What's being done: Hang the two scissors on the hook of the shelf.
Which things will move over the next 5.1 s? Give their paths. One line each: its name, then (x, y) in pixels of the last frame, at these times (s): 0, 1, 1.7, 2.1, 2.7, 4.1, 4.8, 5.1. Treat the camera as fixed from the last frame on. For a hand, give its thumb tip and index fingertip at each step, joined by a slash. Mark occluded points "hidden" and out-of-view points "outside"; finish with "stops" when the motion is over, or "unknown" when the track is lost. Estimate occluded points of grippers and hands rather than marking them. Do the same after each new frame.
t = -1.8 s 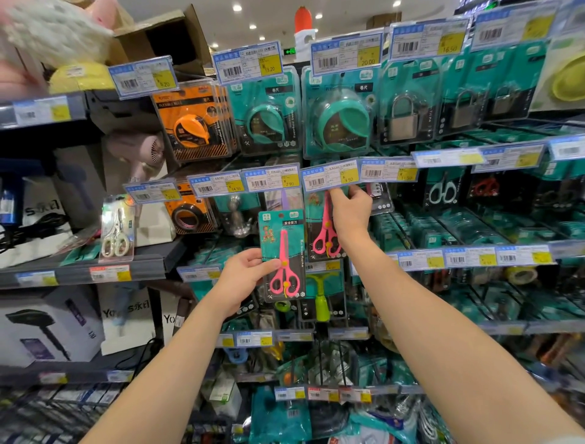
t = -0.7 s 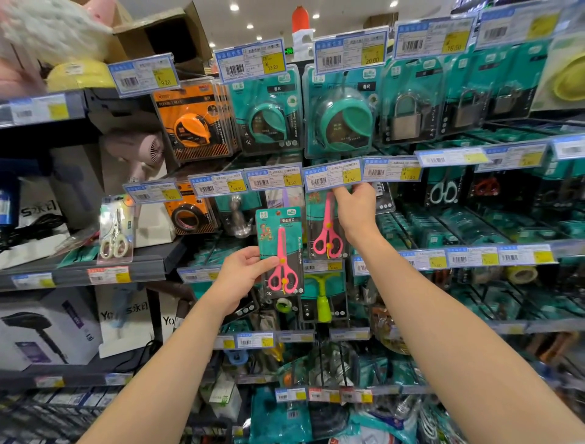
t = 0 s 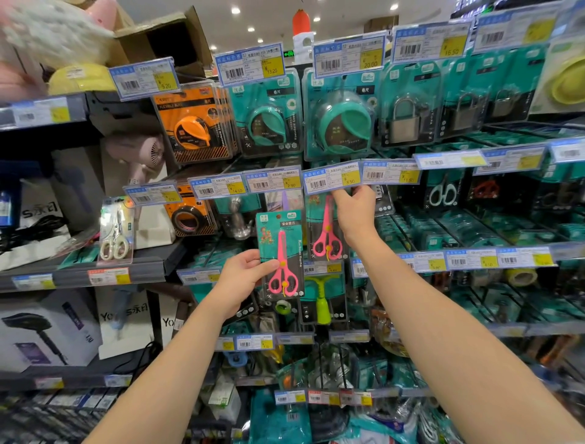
pink scissors in teal pack: (281, 255) (280, 255) (276, 258) (279, 259) (279, 261) (284, 263) stops
left hand: (278, 264)/(277, 255) (277, 263)/(277, 255) (274, 266)/(273, 257) (275, 268)/(275, 259) (276, 271)/(276, 261) (281, 272)/(281, 262) (281, 273)/(280, 264) (285, 275)/(283, 265)
right hand: (329, 182)/(330, 191) (333, 184)/(336, 194) (334, 185)/(344, 199) (331, 183)/(341, 198) (332, 182)/(330, 193) (331, 186)/(346, 200) (336, 184)/(338, 191) (330, 182)/(345, 198)

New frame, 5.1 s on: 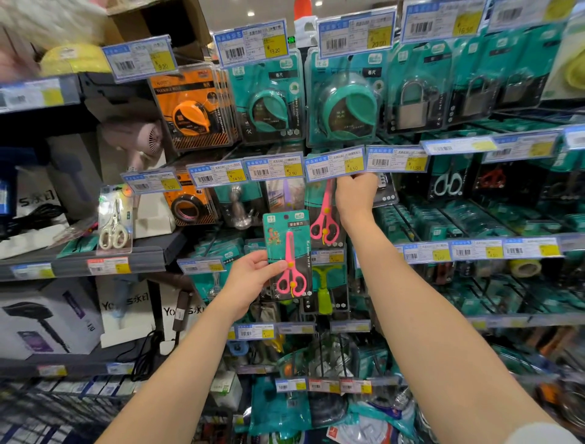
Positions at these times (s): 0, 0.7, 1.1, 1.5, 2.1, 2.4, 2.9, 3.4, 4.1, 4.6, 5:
pink scissors in teal pack: (289, 255) (285, 259) (283, 260) (284, 256) (288, 254) (296, 247) (326, 226) (331, 209) stops
left hand: (287, 266)/(285, 255) (282, 269)/(281, 260) (284, 269)/(278, 260) (281, 267)/(280, 256) (285, 264)/(285, 253) (293, 257)/(292, 247) (324, 236)/(321, 227) (324, 235)/(322, 230) (326, 232)/(327, 228) stops
right hand: (333, 171)/(348, 186) (336, 174)/(343, 185) (339, 175)/(338, 171) (337, 182)/(338, 181) (340, 191)/(351, 188) (345, 194)/(358, 191) (330, 210)/(330, 203) (336, 193)/(336, 184) (334, 184)/(337, 182) (337, 175)/(334, 178) (338, 182)/(337, 186)

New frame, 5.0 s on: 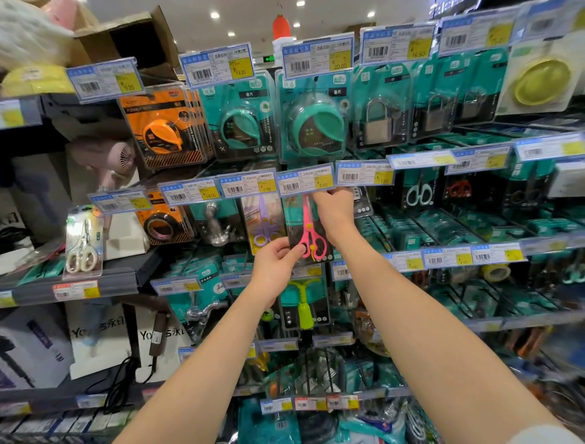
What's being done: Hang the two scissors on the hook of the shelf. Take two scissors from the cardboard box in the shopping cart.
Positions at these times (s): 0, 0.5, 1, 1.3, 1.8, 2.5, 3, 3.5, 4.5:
left hand: (302, 244)/(305, 242) (303, 245)/(303, 240) (295, 230)/(283, 227) (296, 229)/(283, 222) (291, 252)/(285, 237) outside outside outside outside
right hand: (312, 195)/(311, 200) (312, 193)/(308, 193) (305, 198)/(316, 199) (308, 220)/(319, 216) (323, 236)/(319, 229) (130, 443)/(124, 426) outside outside outside

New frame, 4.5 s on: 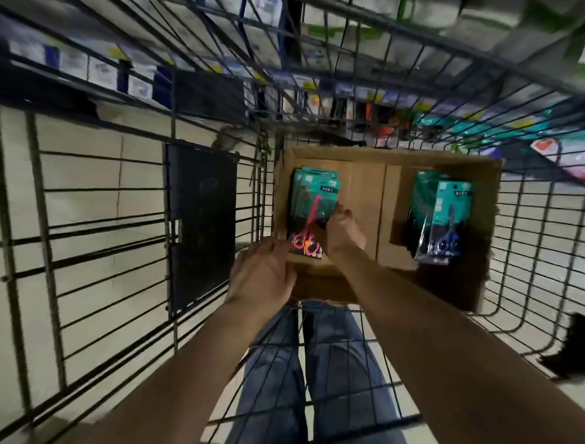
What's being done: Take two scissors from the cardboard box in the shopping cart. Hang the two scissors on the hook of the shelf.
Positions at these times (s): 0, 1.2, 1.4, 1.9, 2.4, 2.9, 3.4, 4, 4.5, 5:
pink scissors in teal pack: (313, 215) (365, 223) (364, 225) (366, 228) (403, 248) outside hidden hidden hidden hidden
pink scissors in teal pack: hidden (313, 199) (313, 199) (314, 214) (323, 242) outside hidden hidden hidden hidden
left hand: (291, 261)/(292, 246) (321, 213)/(302, 190) (319, 213)/(304, 187) (319, 207)/(305, 191) (322, 227)/(319, 222) outside/(361, 428) unknown
right hand: (327, 231)/(336, 217) (371, 218)/(369, 218) (369, 219)/(368, 221) (372, 224)/(369, 220) (407, 254)/(416, 237) outside unknown

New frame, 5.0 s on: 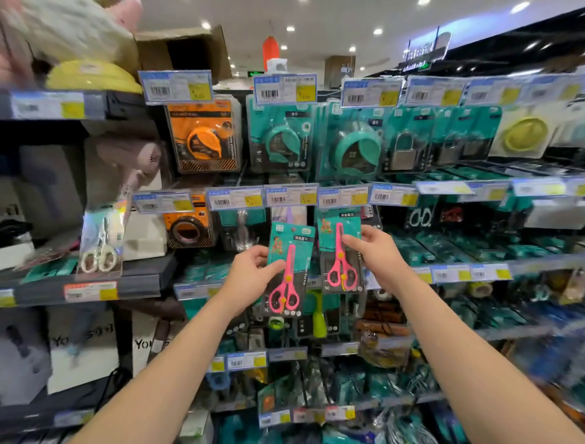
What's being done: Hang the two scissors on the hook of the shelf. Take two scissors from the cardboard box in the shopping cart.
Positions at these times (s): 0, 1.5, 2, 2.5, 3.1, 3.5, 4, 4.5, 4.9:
pink scissors in teal pack: (340, 250) (337, 229) hidden hidden hidden hidden hidden hidden hidden
pink scissors in teal pack: (289, 270) (317, 261) (345, 243) (343, 239) (342, 237) (334, 231) (331, 230) (331, 230) hidden
left hand: (283, 261)/(279, 257) (311, 252)/(307, 247) (340, 246)/(330, 242) (342, 243)/(329, 245) (344, 239)/(325, 242) (328, 233)/(310, 229) (319, 267)/(306, 252) outside/(153, 435) outside
right hand: (342, 237)/(341, 234) (350, 222)/(359, 220) (352, 232)/(349, 226) (346, 224)/(345, 223) (345, 221)/(353, 218) (333, 238)/(338, 233) (342, 249)/(353, 236) (213, 434)/(212, 418) outside

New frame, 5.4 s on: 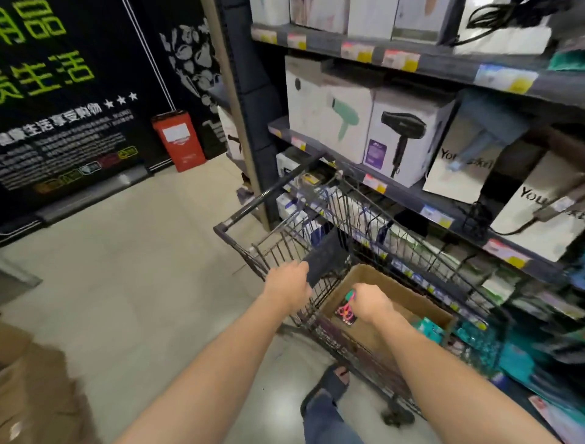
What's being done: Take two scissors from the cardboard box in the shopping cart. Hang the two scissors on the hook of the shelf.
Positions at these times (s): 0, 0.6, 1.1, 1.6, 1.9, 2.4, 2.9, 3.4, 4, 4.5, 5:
pink scissors in teal pack: (347, 307) (347, 307) (347, 307) (354, 304) (370, 297) (381, 310) (377, 317) (390, 297) (379, 297) (465, 305) outside
blue scissors in teal pack: hidden hidden hidden hidden (351, 307) (351, 307) (358, 312) (364, 285) (364, 274) (437, 258) outside
left hand: (308, 282)/(304, 273) (335, 270)/(331, 266) (338, 298)/(338, 291) (346, 299)/(345, 296) (353, 299)/(351, 296) (358, 309)/(355, 296) (361, 306)/(357, 301) (363, 278)/(361, 275) (352, 265)/(354, 261) (418, 248)/(423, 242) outside
right hand: (355, 301)/(354, 296) (374, 293)/(375, 293) (367, 306)/(368, 305) (350, 303)/(361, 306) (367, 296)/(372, 295) (383, 310)/(382, 308) (379, 316)/(378, 314) (391, 298)/(392, 297) (391, 300)/(385, 303) (483, 305)/(490, 306) unknown

